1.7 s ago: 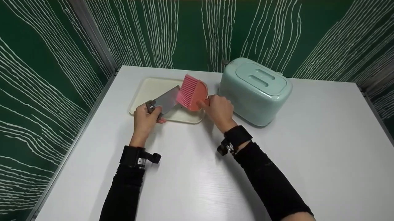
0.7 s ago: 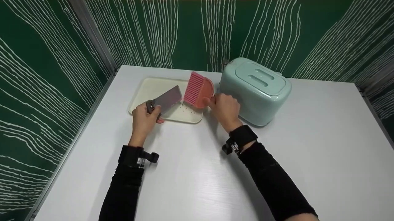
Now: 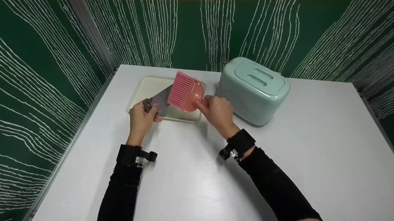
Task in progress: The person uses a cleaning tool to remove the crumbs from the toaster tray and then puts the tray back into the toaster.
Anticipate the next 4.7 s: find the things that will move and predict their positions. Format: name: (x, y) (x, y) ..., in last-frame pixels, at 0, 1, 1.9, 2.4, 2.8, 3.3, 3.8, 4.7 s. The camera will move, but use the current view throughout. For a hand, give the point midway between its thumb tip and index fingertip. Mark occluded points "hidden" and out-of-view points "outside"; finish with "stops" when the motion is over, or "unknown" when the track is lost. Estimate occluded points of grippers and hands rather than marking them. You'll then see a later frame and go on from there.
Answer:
metal toaster crumb tray: (161, 100) (161, 101) (165, 100) (167, 100) (167, 100) (164, 97) (166, 96) (168, 94)
pink hand brush: (188, 93) (183, 101) (193, 98) (197, 96) (199, 95) (197, 93) (189, 103) (192, 104)
right hand: (208, 105) (203, 110) (211, 108) (215, 106) (218, 105) (217, 105) (212, 112) (213, 113)

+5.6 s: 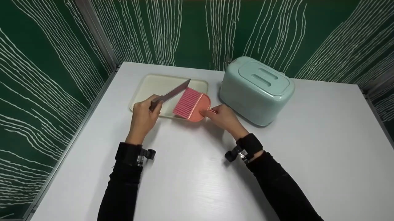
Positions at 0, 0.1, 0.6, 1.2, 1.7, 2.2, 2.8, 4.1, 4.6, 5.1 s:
pink hand brush: (194, 106) (194, 105) (194, 105) (189, 113) (183, 118) (185, 115) (196, 103) (195, 104) (197, 103) (201, 102)
right hand: (215, 115) (216, 115) (217, 115) (212, 120) (206, 125) (209, 122) (217, 113) (218, 114) (219, 114) (223, 113)

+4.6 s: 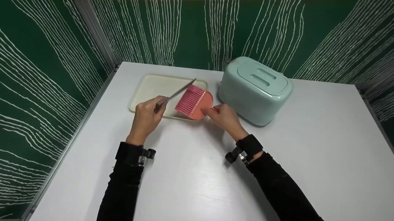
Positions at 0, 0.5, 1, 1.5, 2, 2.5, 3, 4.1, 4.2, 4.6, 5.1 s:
metal toaster crumb tray: (177, 93) (177, 90) (173, 89) (171, 88) (171, 87) (171, 87) (171, 88) (180, 90) (181, 90) (190, 93) (202, 96)
pink hand brush: (196, 103) (201, 102) (206, 103) (215, 108) (222, 118) (223, 125) (220, 128) (221, 129) (221, 129) (222, 132) (222, 132)
left hand: (175, 101) (175, 99) (171, 97) (170, 96) (169, 95) (169, 97) (171, 97) (179, 99) (180, 100) (190, 104) (206, 109)
right hand: (218, 114) (222, 113) (227, 114) (235, 118) (243, 127) (245, 132) (242, 135) (241, 135) (241, 134) (239, 130) (237, 121)

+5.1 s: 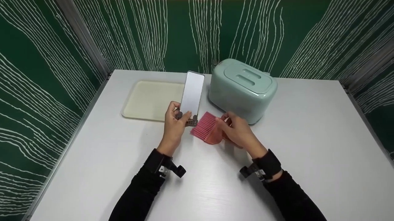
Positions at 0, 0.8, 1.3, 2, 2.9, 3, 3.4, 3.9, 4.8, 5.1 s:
metal toaster crumb tray: (191, 98) (212, 98) (217, 100) (232, 101) (262, 104) (265, 105) (276, 108) (286, 116) (291, 130) (287, 134)
left hand: (195, 110) (218, 111) (224, 113) (236, 112) (243, 102) (246, 102) (256, 100) (264, 94) (271, 94) (271, 94)
right hand: (226, 120) (221, 117) (227, 117) (244, 116) (273, 117) (275, 118) (286, 121) (299, 130) (305, 139) (302, 143)

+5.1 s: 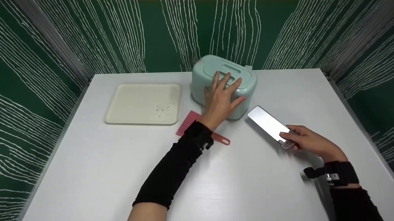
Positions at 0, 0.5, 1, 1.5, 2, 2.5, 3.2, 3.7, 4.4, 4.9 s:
metal toaster crumb tray: (272, 126) (267, 126) (263, 123) (262, 122) (254, 117) (251, 115) stops
right hand: (287, 134) (284, 134) (280, 131) (277, 128) (271, 124) (270, 121) (270, 118) (266, 116) (261, 110) (261, 113)

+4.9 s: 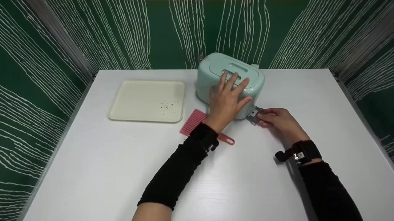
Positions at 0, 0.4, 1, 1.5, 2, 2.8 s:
right hand: (267, 113) (266, 115) (263, 114) (263, 114) (262, 112) (258, 112)

